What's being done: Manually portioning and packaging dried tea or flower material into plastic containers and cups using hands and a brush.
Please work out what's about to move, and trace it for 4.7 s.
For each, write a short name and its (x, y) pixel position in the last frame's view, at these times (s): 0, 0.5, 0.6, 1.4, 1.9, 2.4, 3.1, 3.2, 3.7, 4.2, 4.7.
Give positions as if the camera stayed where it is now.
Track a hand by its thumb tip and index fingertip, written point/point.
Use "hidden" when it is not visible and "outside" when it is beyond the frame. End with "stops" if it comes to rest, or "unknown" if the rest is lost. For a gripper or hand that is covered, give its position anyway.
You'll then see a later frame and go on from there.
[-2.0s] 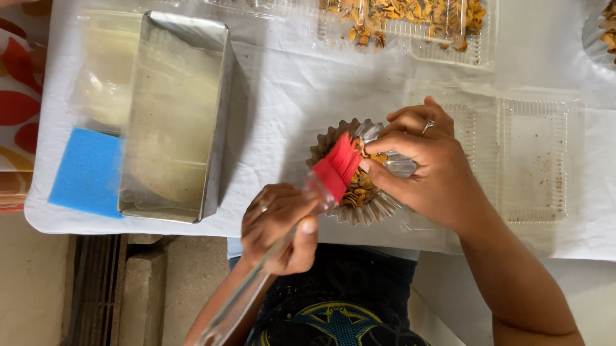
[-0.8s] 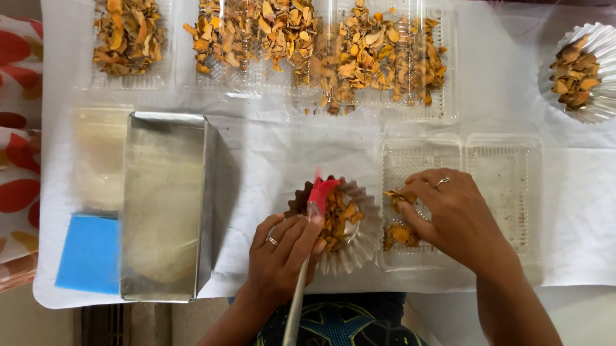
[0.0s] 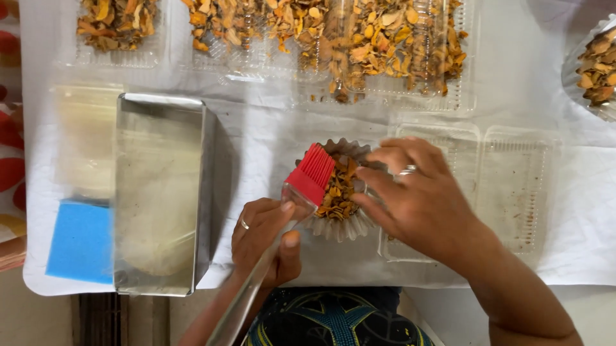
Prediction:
red silicone brush with clear handle: (282, 229) (267, 236) (267, 241) (282, 268) (272, 250) (264, 247) (291, 255) (303, 253) (286, 240) (257, 228) (268, 241)
pinch of dried orange pieces: hidden hidden hidden (355, 188) (431, 186) hidden hidden hidden hidden hidden hidden
pinch of dried orange pieces: hidden hidden hidden hidden hidden hidden (351, 175) (354, 174) (429, 188) hidden hidden
left hand: (292, 235)/(289, 209) (279, 235)/(277, 210) (278, 243)/(276, 217) (300, 257)/(303, 240) (289, 233)/(290, 215) (278, 233)/(288, 213) (306, 244)/(309, 225) (313, 244)/(315, 226) (302, 232)/(298, 210) (268, 225)/(268, 199) (278, 235)/(288, 210)
right hand: (354, 199)/(362, 169) (326, 193)/(335, 186) (334, 198)/(340, 188) (361, 192)/(360, 187) (445, 199)/(440, 185) (335, 205)/(334, 174) (363, 186)/(354, 169) (364, 187)/(355, 171) (437, 208)/(432, 189) (331, 212)/(330, 170) (345, 191)/(332, 186)

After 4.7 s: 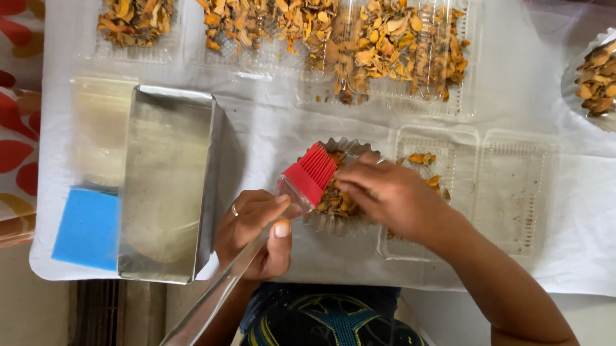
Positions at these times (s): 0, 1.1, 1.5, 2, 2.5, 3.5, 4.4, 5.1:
red silicone brush with clear handle: (271, 229) (274, 230) (279, 228) (276, 235) (284, 247) (281, 240) (294, 228) (286, 229)
pinch of dried orange pieces: (334, 182) (422, 190) hidden hidden hidden hidden hidden hidden
pinch of dried orange pieces: hidden hidden hidden hidden (355, 170) (376, 186) (408, 225) hidden
left hand: (281, 223)/(292, 200) (287, 222)/(289, 205) (292, 219)/(294, 201) (292, 222)/(301, 203) (299, 246)/(307, 222) (298, 223)/(299, 214) (308, 276)/(279, 187) (284, 289)/(242, 204)
right hand: (347, 187)/(335, 182) (430, 201)/(422, 183) (369, 216)/(376, 187) (341, 203)/(343, 205) (369, 186)/(362, 169) (385, 197)/(384, 180) (417, 223)/(418, 215) (420, 232)/(422, 223)

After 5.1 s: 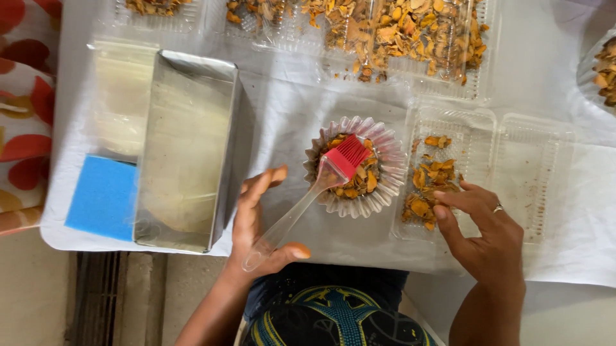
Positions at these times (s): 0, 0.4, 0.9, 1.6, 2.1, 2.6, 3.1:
red silicone brush with clear handle: (307, 198) (305, 192) (302, 191) (271, 194) (275, 206) (307, 217) (296, 197)
dried orange slice: hidden hidden hidden hidden (353, 162) (364, 152) (416, 202)
left hand: (304, 257)/(264, 172) (304, 222)/(284, 167) (308, 214)/(296, 175) (259, 211)/(265, 189) (267, 225)/(270, 204) (300, 235)/(301, 221) (294, 207)/(296, 187)
right hand: (437, 209)/(439, 200) (428, 208)/(432, 201) (392, 195)/(394, 181) (343, 192)/(373, 171) (360, 166)/(359, 161) (374, 164)/(373, 158) (418, 193)/(441, 202)

